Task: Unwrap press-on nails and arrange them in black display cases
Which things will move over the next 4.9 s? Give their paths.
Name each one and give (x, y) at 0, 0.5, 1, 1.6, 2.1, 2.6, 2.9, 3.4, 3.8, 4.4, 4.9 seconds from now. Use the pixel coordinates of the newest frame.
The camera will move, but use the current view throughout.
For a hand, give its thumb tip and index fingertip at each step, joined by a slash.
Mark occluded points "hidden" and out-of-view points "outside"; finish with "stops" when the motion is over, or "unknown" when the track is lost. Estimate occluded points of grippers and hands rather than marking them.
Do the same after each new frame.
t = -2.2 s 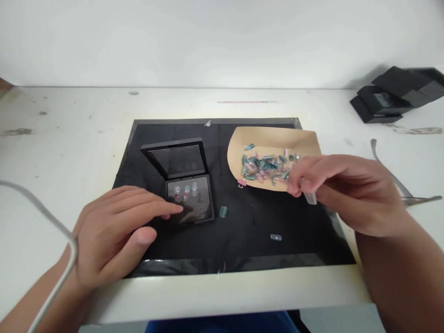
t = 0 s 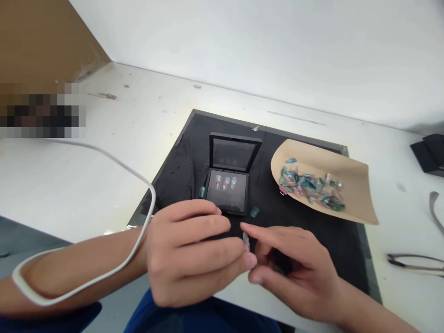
press-on nail with pink ring design: (246, 242) (256, 261) (247, 231) (244, 268) (241, 260) (243, 263) (245, 254) (246, 251) (247, 247) (261, 207) (243, 188)
left hand: (241, 254)/(231, 260) (240, 259)/(234, 267) (239, 240)/(231, 249) (234, 274)/(229, 282) (245, 278)/(237, 271) (242, 277)/(237, 272) (241, 270)/(236, 266) (242, 266)/(233, 266) (241, 259)/(241, 255) (224, 238)/(231, 241) (206, 259)/(197, 275)
right hand: (247, 270)/(236, 228) (246, 267)/(236, 243) (252, 241)/(247, 227) (237, 288)/(235, 253) (230, 307)/(232, 244) (235, 294)/(228, 249) (238, 281)/(238, 248) (240, 277)/(234, 243) (246, 274)/(232, 238) (261, 215)/(251, 193) (241, 196)/(242, 178)

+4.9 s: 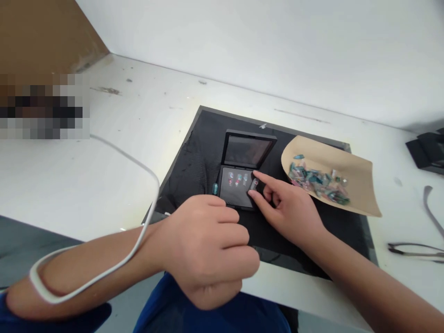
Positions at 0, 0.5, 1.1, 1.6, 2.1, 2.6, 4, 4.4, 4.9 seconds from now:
pale blue-grey press-on nail: hidden hidden hidden hidden hidden (407, 185) (289, 241) (282, 248) (275, 257)
left hand: (233, 252)/(225, 267) (233, 248)/(223, 264) (239, 228)/(244, 237) (242, 230)/(252, 235) (242, 231)/(253, 234) (242, 229)/(252, 233) (258, 243)/(285, 242) (272, 243)/(283, 231) (277, 280)/(281, 237)
right hand: (253, 192)/(253, 174) (260, 180)/(260, 181) (349, 186)/(345, 177) (320, 183)/(314, 180) (326, 180)/(315, 180) (390, 185)/(389, 198) (290, 240)/(281, 241) (277, 240)/(273, 251) (273, 262)/(276, 258)

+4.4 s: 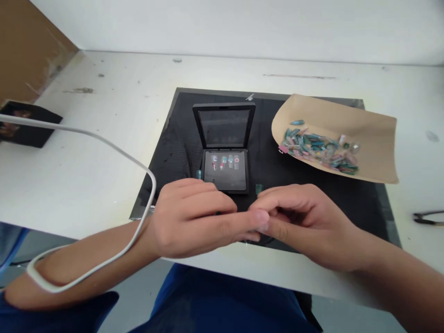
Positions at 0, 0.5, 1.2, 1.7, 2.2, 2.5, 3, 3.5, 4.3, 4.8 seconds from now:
pale blue-grey press-on nail: (262, 234) (255, 243) (252, 237) (263, 239) (252, 233) (251, 243) (253, 238) (255, 228) (254, 227) (260, 188)
left hand: (253, 229)/(262, 215) (258, 269)/(261, 221) (260, 252)/(267, 223) (262, 259)/(258, 234) (255, 246)/(243, 237) (258, 258)/(246, 247) (254, 239)/(241, 238) (260, 237)/(255, 237) (253, 212)/(246, 220) (234, 212)/(225, 219)
right hand: (253, 226)/(250, 238) (252, 250)/(257, 245) (256, 244)/(259, 242) (263, 252)/(266, 246) (253, 233)/(253, 232) (257, 243)/(247, 236) (258, 242)/(230, 224) (256, 234)/(235, 214) (255, 233)/(240, 213) (257, 199)/(249, 178)

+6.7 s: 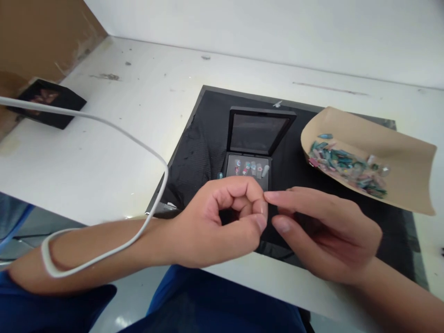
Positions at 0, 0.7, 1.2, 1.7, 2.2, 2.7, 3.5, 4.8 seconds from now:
translucent beige press-on nail: (264, 209) (266, 201) (261, 207) (263, 205) (273, 206) (257, 182) (239, 179) (239, 179)
left hand: (273, 222)/(256, 226) (274, 210)/(260, 213) (270, 212)/(255, 219) (268, 205)/(261, 214) (264, 205)/(267, 207) (238, 174)/(226, 188) (231, 198)/(230, 185) (238, 202)/(240, 185)
right hand: (276, 214)/(263, 202) (272, 209)/(269, 202) (270, 216)/(264, 207) (269, 213)/(265, 202) (274, 211)/(276, 198) (260, 189)/(257, 176) (251, 197)/(244, 190) (249, 196)/(249, 199)

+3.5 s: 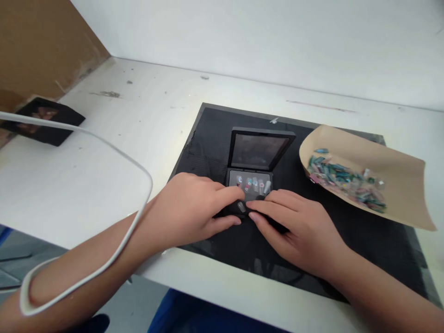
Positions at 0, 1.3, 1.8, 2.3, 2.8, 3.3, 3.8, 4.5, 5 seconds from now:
teal press-on nail: hidden hidden hidden hidden hidden (343, 164) (368, 156) hidden hidden
left hand: (234, 217)/(233, 203) (243, 222)/(243, 202) (250, 225)/(251, 198) (233, 231)/(243, 207) (236, 226)/(247, 205) (237, 224)/(246, 202) (234, 226)/(244, 204) (235, 226)/(244, 200) (238, 230)/(248, 203)
right hand: (255, 215)/(247, 207) (253, 214)/(252, 217) (387, 164)/(364, 168) (366, 186)/(347, 179) (344, 183)/(331, 173) (350, 177)/(351, 175) (374, 162)/(368, 159) (390, 167)/(367, 166) (335, 172)/(318, 162)

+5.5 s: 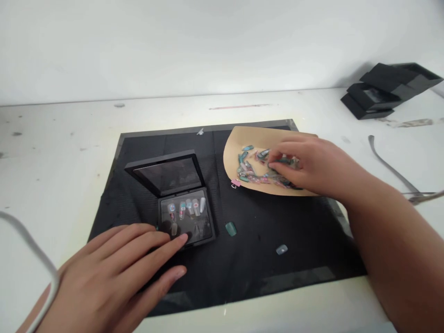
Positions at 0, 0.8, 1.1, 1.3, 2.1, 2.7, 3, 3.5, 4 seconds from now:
translucent pinkish press-on nail: hidden hidden hidden hidden (271, 157) (279, 153) (242, 225) (189, 262) (140, 309)
left hand: (175, 271)/(186, 238) (175, 273)/(185, 241) (174, 269)/(184, 238) (173, 268)/(183, 237) (170, 269)/(180, 244) (166, 271)/(178, 251) (174, 275)/(183, 244) (179, 272)/(179, 274) (128, 283)/(133, 306)
right hand: (273, 162)/(270, 165) (262, 173)/(261, 178) (258, 175)/(248, 173) (259, 176)/(259, 177) (274, 155)/(272, 158) (280, 143)/(279, 151) (242, 213)/(242, 225) (199, 263)/(191, 271) (285, 146)/(279, 134)

